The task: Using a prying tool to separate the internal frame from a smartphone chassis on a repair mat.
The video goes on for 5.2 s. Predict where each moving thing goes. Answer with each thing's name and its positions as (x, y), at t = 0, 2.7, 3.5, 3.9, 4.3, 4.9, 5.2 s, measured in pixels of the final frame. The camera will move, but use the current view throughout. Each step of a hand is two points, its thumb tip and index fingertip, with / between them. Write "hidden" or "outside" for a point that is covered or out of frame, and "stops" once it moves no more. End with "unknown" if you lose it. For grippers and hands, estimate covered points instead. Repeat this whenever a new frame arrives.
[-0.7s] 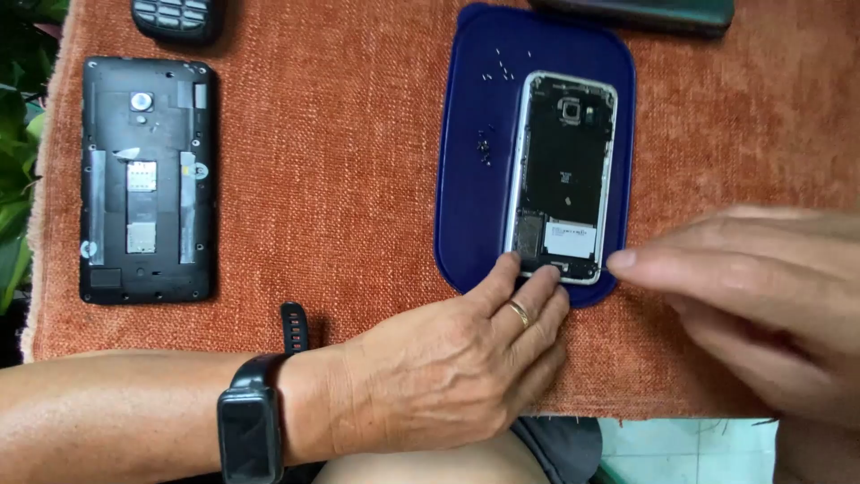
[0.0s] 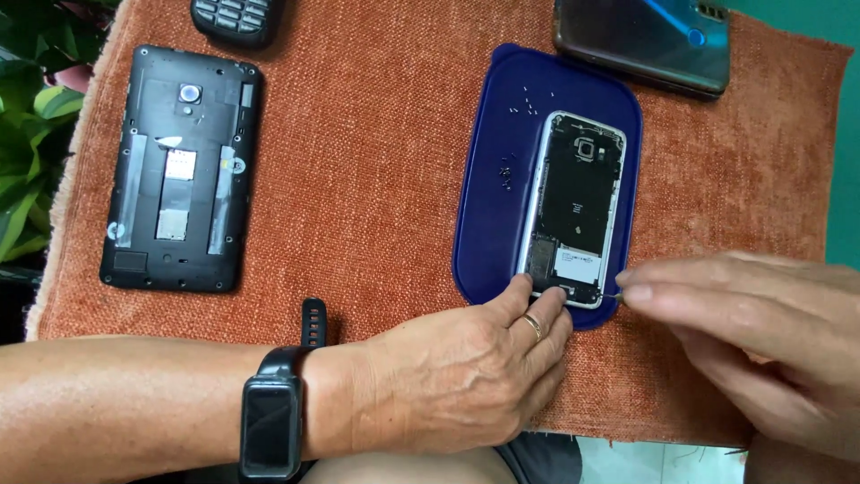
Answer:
gold precision screwdriver: (621, 296) hidden hidden hidden hidden hidden (638, 295)

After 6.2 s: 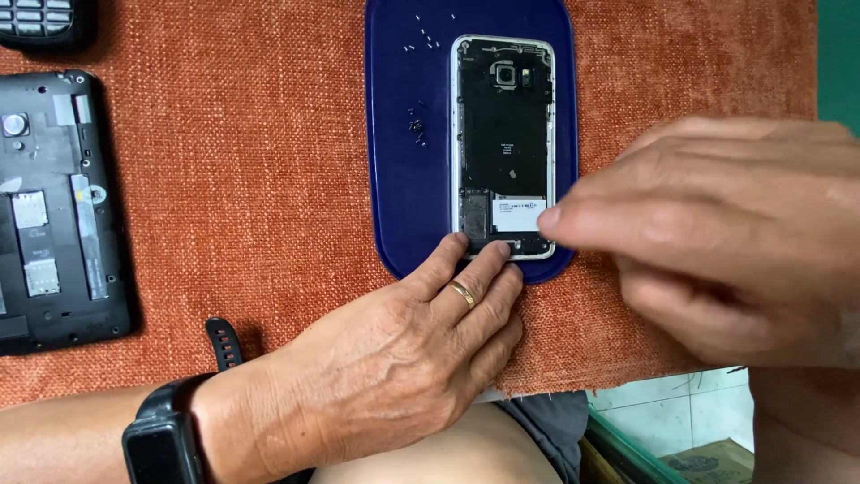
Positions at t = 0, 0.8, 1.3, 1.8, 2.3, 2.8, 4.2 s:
gold precision screwdriver: hidden (583, 233) (568, 238) (599, 226) (630, 215) (659, 204) (678, 238)
right hand: (595, 224)/(544, 197) (584, 203)/(551, 179) (577, 229)/(553, 181) (582, 236)/(546, 205) (576, 243)/(544, 214) (635, 174)/(613, 137) (612, 181)/(605, 163)

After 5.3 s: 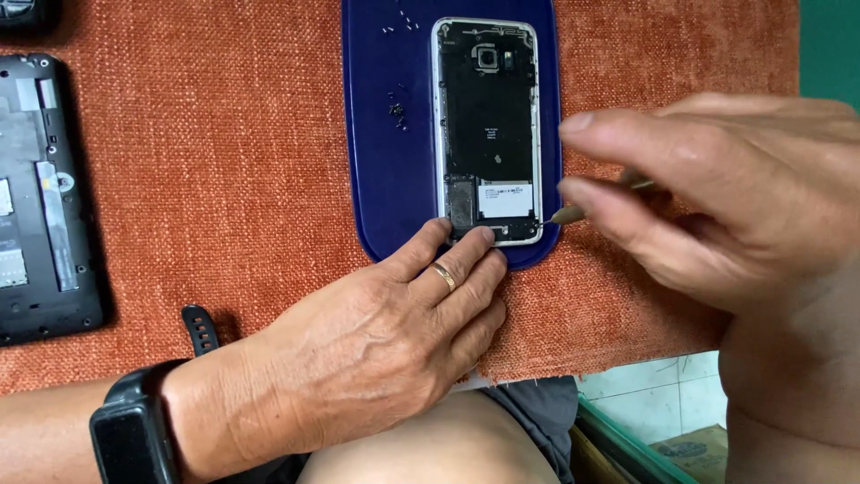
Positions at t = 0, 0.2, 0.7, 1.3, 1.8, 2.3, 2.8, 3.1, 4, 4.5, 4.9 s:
gold precision screwdriver: (625, 192) (561, 220) (628, 206) (600, 213) (622, 202) (558, 222) (578, 219) stops
right hand: (563, 177)/(572, 117) (592, 214)/(557, 164) (573, 181)/(596, 126) (595, 167)/(585, 150) (589, 180)/(573, 151) (590, 196)/(563, 189) (575, 175)/(584, 151) (572, 188)/(568, 163) (589, 215)/(563, 177) (559, 188)/(578, 155) (597, 211)/(555, 164)

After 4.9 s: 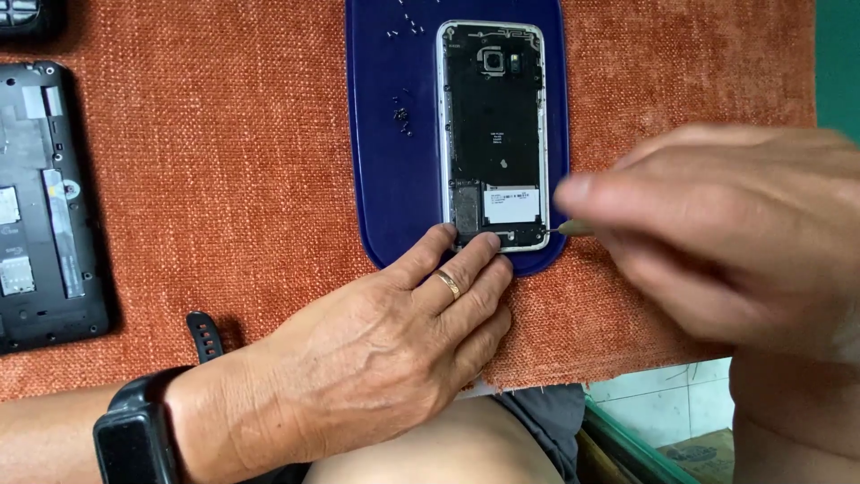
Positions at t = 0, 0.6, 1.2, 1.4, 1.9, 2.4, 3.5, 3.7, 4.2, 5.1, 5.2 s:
gold precision screwdriver: (580, 229) (630, 205) (590, 221) (579, 226) (587, 233) (602, 222) (588, 231) (614, 224) outside outside outside
left hand: (479, 359)/(517, 307) (477, 354)/(514, 303) (478, 354)/(513, 306) (477, 353)/(511, 306) (472, 361)/(502, 314) (465, 363)/(497, 312) (465, 360)/(494, 314) (464, 364)/(496, 317) (482, 350)/(501, 318) (458, 329)/(494, 307) (457, 324)/(494, 305)
right hand: (606, 217)/(562, 170) (576, 200)/(582, 147) (625, 243)/(553, 223) (592, 234)/(589, 212) (591, 189)/(584, 170) (604, 183)/(596, 156) (583, 207)/(597, 166) (589, 224)/(588, 167) outside outside outside

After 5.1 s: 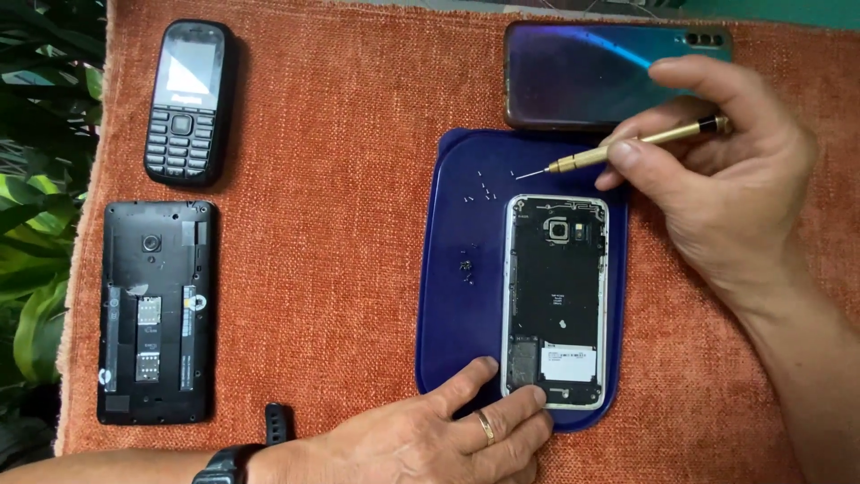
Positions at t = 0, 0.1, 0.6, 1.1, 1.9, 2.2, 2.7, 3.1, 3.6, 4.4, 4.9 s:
gold precision screwdriver: (629, 147) (629, 148) (625, 144) (620, 147) (627, 222) (623, 223) (624, 223) (623, 226) (627, 232) (624, 229) (635, 225)
tiny silver screw: (512, 173) (512, 173) (516, 172) (545, 166) (516, 251) (517, 251) (517, 250) (516, 251) (515, 252) (517, 254) (522, 251)
left hand: (495, 475)/(534, 453) (496, 470)/(534, 451) outside/(532, 472) outside outside/(529, 461) outside/(527, 464) stops
right hand: (608, 141)/(650, 71) (608, 141)/(650, 71) (616, 129)/(653, 69) (643, 127)/(652, 139) (625, 202)/(661, 146) (623, 206)/(656, 152) (623, 206)/(657, 153) (622, 208)/(655, 158) (622, 214)/(659, 162) (619, 207)/(647, 161) (639, 189)/(656, 150)

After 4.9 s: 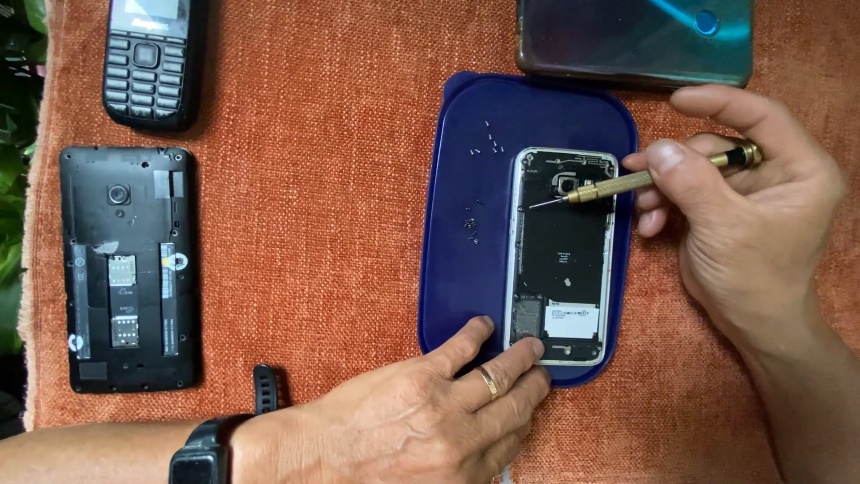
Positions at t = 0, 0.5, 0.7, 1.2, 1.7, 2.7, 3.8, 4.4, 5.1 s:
gold precision screwdriver: (645, 179) (637, 182) (638, 184) (696, 160) (703, 167) (688, 150) (688, 150) (684, 151) (676, 155)
tiny silver screw: (527, 207) (520, 207) (521, 208) (573, 186) (575, 196) (556, 164) (559, 163) (557, 161) hidden
left hand: (514, 458)/(524, 419) (513, 459)/(522, 421) (513, 461)/(523, 420) (514, 458)/(528, 420) (512, 457)/(523, 420) (514, 457)/(524, 421) (514, 447)/(522, 423) (512, 434)/(518, 419) (509, 439)/(515, 423)
right hand: (653, 140)/(673, 99) (639, 150)/(669, 100) (635, 152)/(668, 103) (727, 130)/(761, 70) (723, 128)/(754, 79) (709, 115)/(749, 65) (703, 116)/(741, 63) (697, 115)/(742, 67) (664, 132)/(671, 67)

